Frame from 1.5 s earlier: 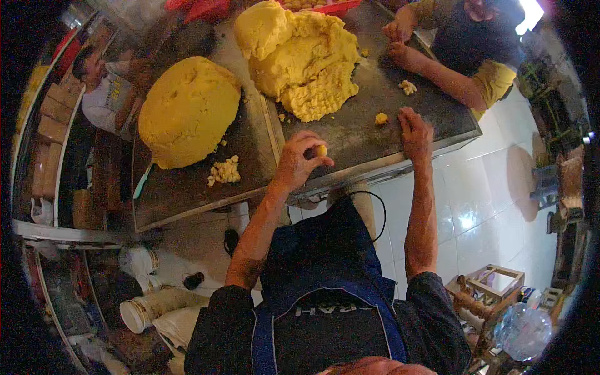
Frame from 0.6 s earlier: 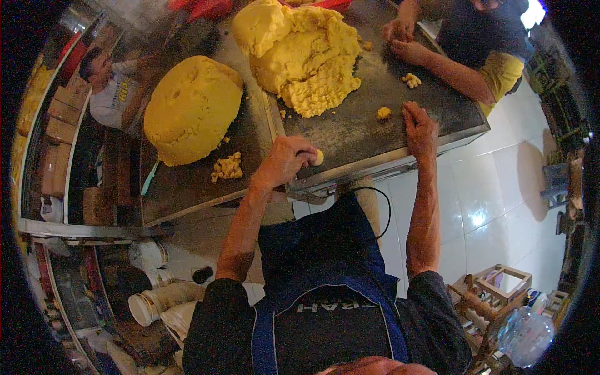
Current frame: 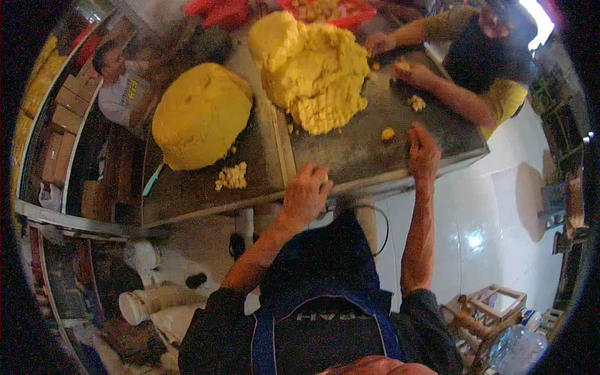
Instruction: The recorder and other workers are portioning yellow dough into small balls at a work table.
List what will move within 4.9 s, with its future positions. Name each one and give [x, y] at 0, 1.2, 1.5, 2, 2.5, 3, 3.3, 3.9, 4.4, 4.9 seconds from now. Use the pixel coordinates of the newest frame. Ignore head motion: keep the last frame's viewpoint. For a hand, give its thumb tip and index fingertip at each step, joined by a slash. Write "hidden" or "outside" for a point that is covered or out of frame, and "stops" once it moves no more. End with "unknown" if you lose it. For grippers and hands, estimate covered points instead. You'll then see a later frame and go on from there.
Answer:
left hand: [328, 182]/[324, 164] [238, 156]/[236, 157] [283, 160]/[284, 160] [311, 153]/[309, 150] [297, 149]/[296, 139] [307, 156]/[308, 149] [316, 160]/[317, 155] [311, 158]/[314, 149] [325, 172]/[322, 168] [329, 131]/[323, 123]
right hand: [413, 133]/[415, 125] [420, 130]/[421, 124] [419, 131]/[421, 124] [409, 134]/[411, 125] [321, 145]/[318, 137] [402, 132]/[411, 119] [385, 132]/[386, 121] [395, 138]/[393, 134] [408, 133]/[411, 127] [415, 135]/[417, 127]

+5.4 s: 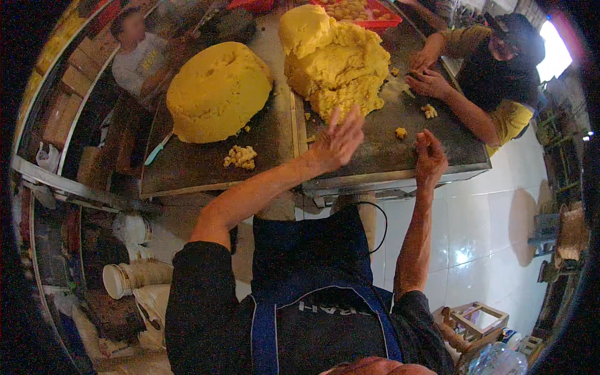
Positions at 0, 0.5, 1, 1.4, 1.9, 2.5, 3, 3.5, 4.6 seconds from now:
small yellow dough lump: [400, 133] [400, 133] [400, 133] [400, 133] [400, 133] [400, 133] [400, 133] [400, 133] [370, 123]
small yellow dough portion: hidden [334, 156] [329, 163] [334, 155] [342, 148] [344, 149] [346, 151] hidden [320, 142]
left hand: [349, 144]/[354, 135] [321, 154]/[321, 148] [330, 159]/[329, 149] [341, 162]/[342, 156] [348, 155]/[346, 150] [342, 147]/[343, 142] [355, 149]/[358, 137] [355, 156]/[347, 153] [341, 138]/[335, 144]
right hand: [422, 139]/[426, 132] [340, 164]/[342, 152] [332, 163]/[336, 149] [338, 163]/[337, 148] [344, 159]/[354, 129] [339, 152]/[352, 125] [357, 154]/[364, 138] [357, 160]/[359, 139] [373, 128]/[374, 126]

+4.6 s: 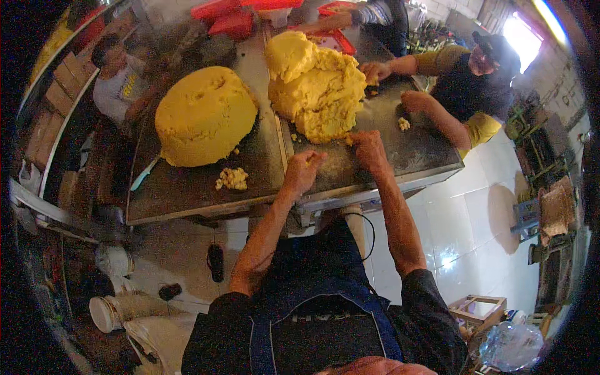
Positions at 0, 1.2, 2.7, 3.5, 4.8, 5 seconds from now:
small yellow dough portion: hidden hidden [386, 156] [384, 153] [375, 152] [374, 151]
left hand: [326, 155]/[319, 162] [329, 174]/[325, 166] [348, 70]/[344, 62] [289, 172]/[282, 154] [305, 161]/[307, 159] [306, 161]/[308, 160]
right hand: [353, 145]/[354, 143] [380, 151]/[381, 146] [385, 153]/[392, 141] [382, 153]/[391, 140] [378, 155]/[380, 148] [377, 158]/[375, 152]

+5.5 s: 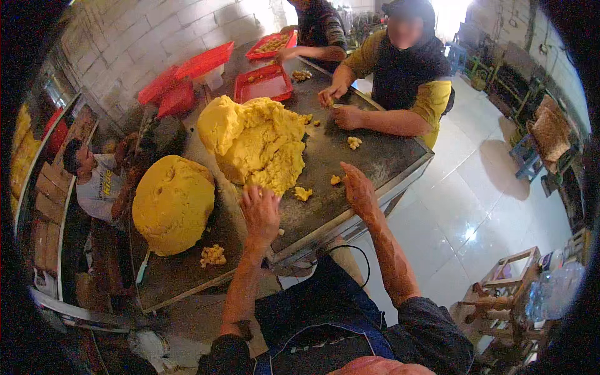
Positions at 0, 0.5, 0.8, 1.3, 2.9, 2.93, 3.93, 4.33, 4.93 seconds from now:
small yellow dough portion: [345, 179] [355, 176] [359, 170] [289, 226] [289, 220] [289, 220] [273, 220] [259, 224] hidden
left hand: [277, 205]/[272, 201] [290, 203]/[287, 191] [294, 205]/[293, 193] [276, 225]/[276, 225] [302, 217]/[294, 213] [302, 216]/[294, 212] [288, 215]/[282, 213] [266, 216]/[268, 222] [260, 214]/[265, 222]
right hand: [345, 181]/[343, 170] [352, 176]/[355, 167] [356, 171]/[361, 161] [297, 230]/[295, 220] [290, 227]/[281, 206] [292, 226]/[284, 203] [294, 181]/[292, 177] [312, 208]/[303, 194] [288, 235]/[277, 228]

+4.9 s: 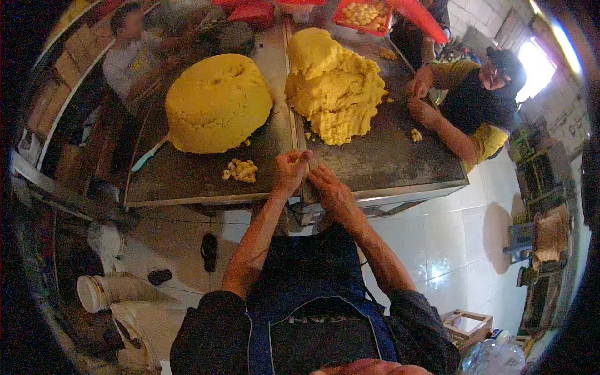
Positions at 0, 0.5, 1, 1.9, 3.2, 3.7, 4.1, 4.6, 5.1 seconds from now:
left hand: [309, 152]/[305, 162] [313, 156]/[311, 165] [339, 177]/[336, 174] [343, 167]/[336, 150] [250, 168]/[242, 165] [255, 151]/[252, 149] [336, 171]/[330, 171] [348, 153]/[352, 143] [332, 139]/[331, 127]
right hand: [322, 184]/[316, 173] [381, 166]/[379, 159] [396, 157]/[396, 150] [398, 155]/[403, 147] [398, 157]/[398, 154] [402, 161]/[404, 157] [408, 161]/[411, 154] [405, 162]/[412, 155] [398, 165]/[405, 158]

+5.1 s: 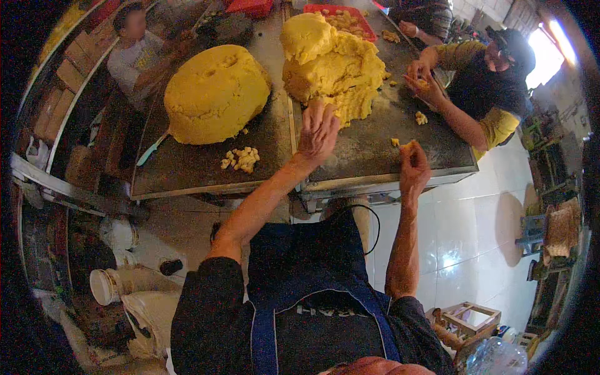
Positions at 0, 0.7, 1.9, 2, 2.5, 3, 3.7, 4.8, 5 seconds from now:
small yellow dough portion: [406, 148] [327, 159] [332, 154] [331, 153] [329, 152] hidden hidden [283, 143] hidden
left hand: [331, 124]/[330, 111] [323, 158]/[318, 138] [343, 154]/[339, 149] [342, 153]/[339, 152] [339, 150]/[336, 136] [342, 157]/[337, 146] [318, 141]/[313, 141] [299, 138]/[296, 144] [298, 136]/[297, 145]
right hand: [402, 150]/[410, 142] [332, 167]/[334, 157] [342, 162]/[347, 134] [342, 162]/[348, 133] [339, 153]/[347, 132] [338, 158]/[348, 134] [377, 131]/[379, 118] [376, 136]/[377, 129] [361, 165]/[359, 152]

